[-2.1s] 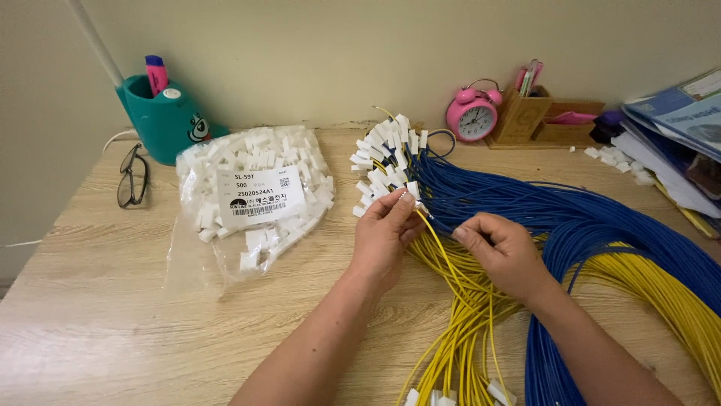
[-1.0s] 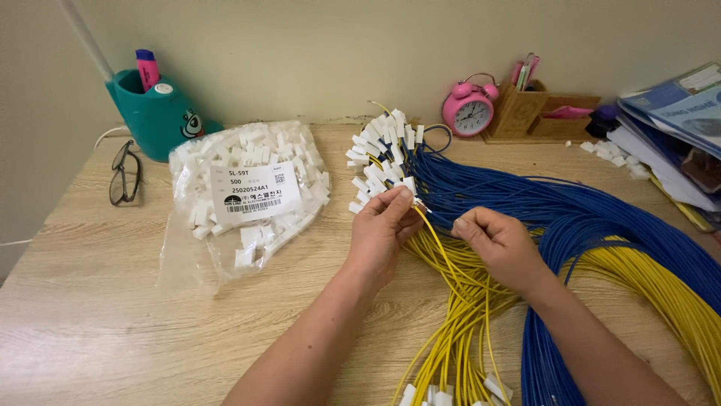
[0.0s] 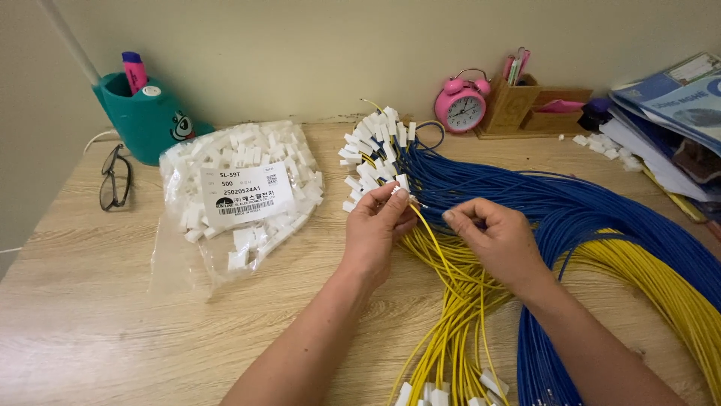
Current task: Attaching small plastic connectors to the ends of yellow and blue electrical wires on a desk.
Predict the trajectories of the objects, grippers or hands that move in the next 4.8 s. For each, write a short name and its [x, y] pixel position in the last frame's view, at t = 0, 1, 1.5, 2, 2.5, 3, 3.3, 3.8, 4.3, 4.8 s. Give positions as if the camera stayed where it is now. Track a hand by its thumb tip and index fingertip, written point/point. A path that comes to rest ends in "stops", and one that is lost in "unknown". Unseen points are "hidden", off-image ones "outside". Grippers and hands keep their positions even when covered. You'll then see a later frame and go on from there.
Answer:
yellow wire with white connector: [430, 232] [431, 233] [435, 236] [444, 241] [442, 242] [408, 209] [406, 195] [406, 195] hidden hidden
blue wire with metal terminal: [438, 215] [438, 216] [439, 216] [439, 217] [432, 214] [411, 199] hidden hidden hidden hidden
yellow wire with white connector: hidden hidden hidden hidden hidden hidden hidden [485, 336] [427, 212] [411, 227]
left hand: [406, 190]/[400, 185] [405, 190]/[402, 189] [410, 192]/[405, 188] [422, 201]/[414, 195] [425, 202]/[415, 192] [393, 187]/[383, 170] [434, 221]/[442, 212] [433, 228]/[439, 220] [397, 190]/[410, 175] [392, 185]/[404, 172]
right hand: [453, 212]/[452, 223] [452, 214]/[451, 228] [451, 215]/[455, 231] [451, 214]/[452, 225] [442, 219]/[442, 225] [424, 240]/[414, 238] [446, 238]/[431, 234] [481, 316]/[473, 320] [439, 242]/[442, 265] [429, 253]/[438, 277]

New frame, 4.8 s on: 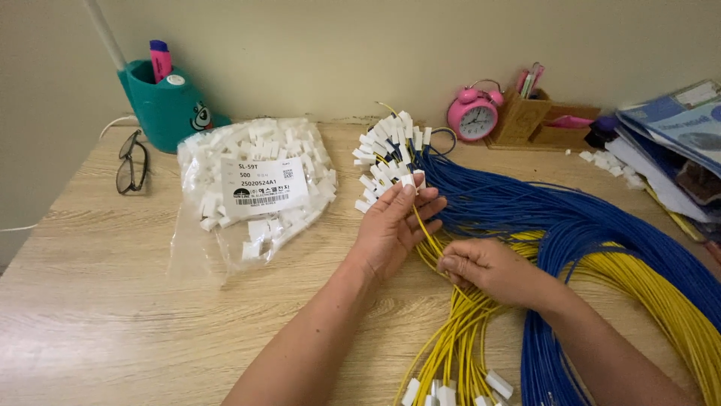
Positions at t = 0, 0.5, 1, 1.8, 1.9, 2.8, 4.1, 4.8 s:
yellow wire with white connector: [425, 228] [423, 232] [425, 232] [424, 230] [426, 229] [445, 228] [444, 227] [452, 229]
blue wire with metal terminal: hidden hidden [551, 361] [567, 333] [556, 287] [451, 218] [457, 210] [452, 209]
left hand: [410, 186]/[421, 174] [421, 193]/[426, 177] [422, 195]/[427, 179] [429, 195]/[430, 182] [428, 197]/[428, 187] [411, 196]/[414, 180] [410, 194]/[415, 185] [423, 198]/[422, 184]
right hand: [441, 255]/[448, 279] [522, 318]/[518, 317] [548, 338]/[525, 338] [563, 302]/[551, 297] [551, 274]/[542, 267] [472, 220]/[470, 237] [476, 204]/[478, 230] [470, 214]/[464, 224]

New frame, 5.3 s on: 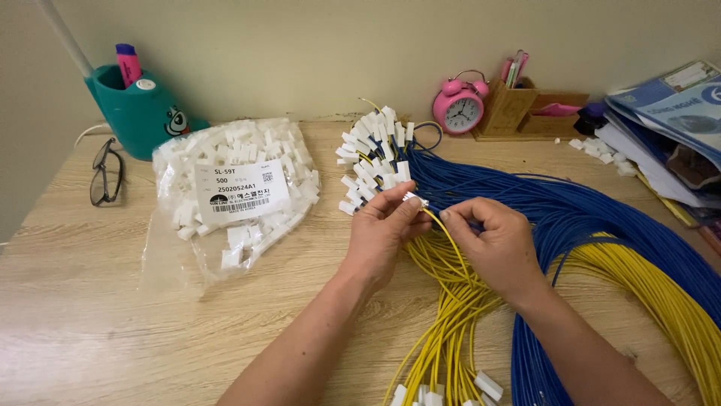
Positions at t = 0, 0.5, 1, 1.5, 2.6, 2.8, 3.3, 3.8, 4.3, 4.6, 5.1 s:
yellow wire with white connector: [445, 231] [446, 236] [419, 218] [404, 175] hidden hidden hidden hidden hidden hidden hidden
blue wire with metal terminal: [437, 210] [435, 211] [418, 194] hidden hidden hidden hidden hidden hidden hidden hidden
yellow wire with white connector: hidden hidden hidden hidden [447, 195] [448, 199] [417, 226] [419, 231] stops
blue wire with metal terminal: hidden hidden hidden hidden hidden hidden hidden hidden [548, 344] [548, 332] [433, 211]
left hand: [417, 201]/[413, 185] [421, 203]/[416, 183] [401, 190]/[392, 177] [426, 209]/[423, 179] [386, 191]/[412, 180] [384, 183]/[406, 179] [401, 188]/[408, 177] [405, 197]/[405, 179] stops
right hand: [451, 210]/[446, 219] [448, 212]/[445, 219] [434, 202]/[441, 203] [444, 217]/[436, 204] [473, 221]/[468, 222] [474, 225]/[472, 228] [440, 260]/[439, 257] [518, 258]/[514, 253] [538, 307]/[542, 318] [533, 287]/[526, 281] [443, 206]/[440, 215]

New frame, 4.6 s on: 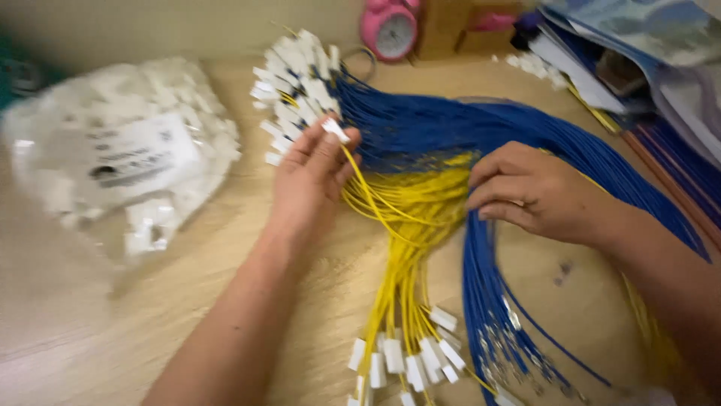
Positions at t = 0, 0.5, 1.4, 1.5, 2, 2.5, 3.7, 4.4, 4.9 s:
yellow wire with white connector: [357, 171] [361, 171] [360, 171] [360, 171] [361, 169] [370, 172] [371, 175] [336, 109] [334, 104]
blue wire with metal terminal: [493, 254] [367, 146] [371, 149] [369, 149] [368, 151] [365, 148] [362, 148] [342, 105] hidden
left hand: [335, 137]/[335, 117] [336, 135]/[336, 116] [332, 133]/[334, 118] [332, 134]/[333, 119] [330, 132]/[331, 120] [339, 136]/[335, 122] [345, 135]/[337, 119] [364, 156]/[359, 132] [357, 149]/[355, 122]
right hand: [478, 212]/[470, 207] [378, 139]/[376, 150] [389, 140]/[396, 172] [387, 143]/[396, 174] [388, 152]/[391, 178] [381, 151]/[380, 167] [375, 152]/[371, 161] [351, 107]/[353, 121] [396, 277]/[390, 274]

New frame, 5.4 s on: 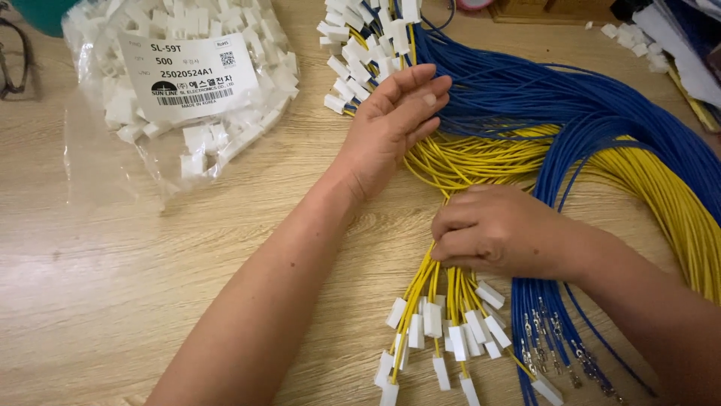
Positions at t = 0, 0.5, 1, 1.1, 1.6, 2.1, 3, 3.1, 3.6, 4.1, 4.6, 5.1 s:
yellow wire with white connector: [434, 271] [480, 118] [422, 131] [422, 129] [422, 136] [418, 140] [430, 141] [433, 137] stops
blue wire with metal terminal: hidden hidden hidden hidden hidden [538, 252] [494, 101] [463, 93] [451, 111] [459, 121] [457, 114] [458, 111]
left hand: [433, 96]/[435, 71] [428, 88]/[434, 69] [423, 81]/[432, 64] [417, 78]/[426, 57] [416, 80]/[422, 71] [420, 89]/[425, 61] [423, 90]/[418, 74] [422, 89]/[416, 72] [410, 83]/[406, 74] stops
right hand: [436, 257]/[443, 257] [462, 174]/[454, 173] [440, 169]/[433, 179] [439, 169]/[436, 181] [468, 165]/[462, 170] [540, 234]/[517, 229] [501, 111]/[494, 103] [476, 100]/[472, 95] [471, 111]/[468, 132] [481, 110]/[481, 145] [477, 107]/[481, 146] [480, 107]/[480, 139]

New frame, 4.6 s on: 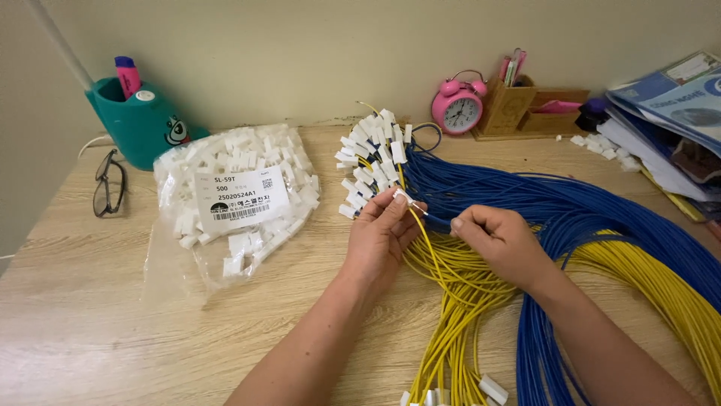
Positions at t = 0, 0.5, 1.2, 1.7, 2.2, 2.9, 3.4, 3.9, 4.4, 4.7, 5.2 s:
yellow wire with white connector: [425, 235] [426, 236] [438, 241] [443, 247] [427, 235] [407, 194] [407, 194] hidden hidden hidden hidden
blue wire with metal terminal: [442, 221] [442, 218] [439, 217] [437, 220] [428, 212] hidden hidden hidden hidden hidden hidden
yellow wire with white connector: hidden hidden hidden hidden hidden hidden [441, 351] [431, 219] [416, 230] [415, 232] [442, 234]
left hand: [404, 197]/[400, 190] [406, 197]/[402, 189] [419, 203]/[409, 195] [421, 208]/[411, 199] [417, 200]/[402, 197] [434, 221]/[436, 204] [435, 214]/[435, 200] [385, 193]/[423, 187] [394, 189]/[401, 175] [414, 201]/[418, 183] [418, 206]/[414, 182]
right hand: [456, 216]/[464, 245] [459, 215]/[463, 240] [453, 217]/[450, 228] [449, 218]/[446, 229] [435, 223]/[436, 222] [453, 314]/[443, 314] [452, 319]/[450, 322] [455, 252]/[457, 266] [451, 260]/[458, 278] [506, 275]/[502, 277] [564, 344]/[552, 343]

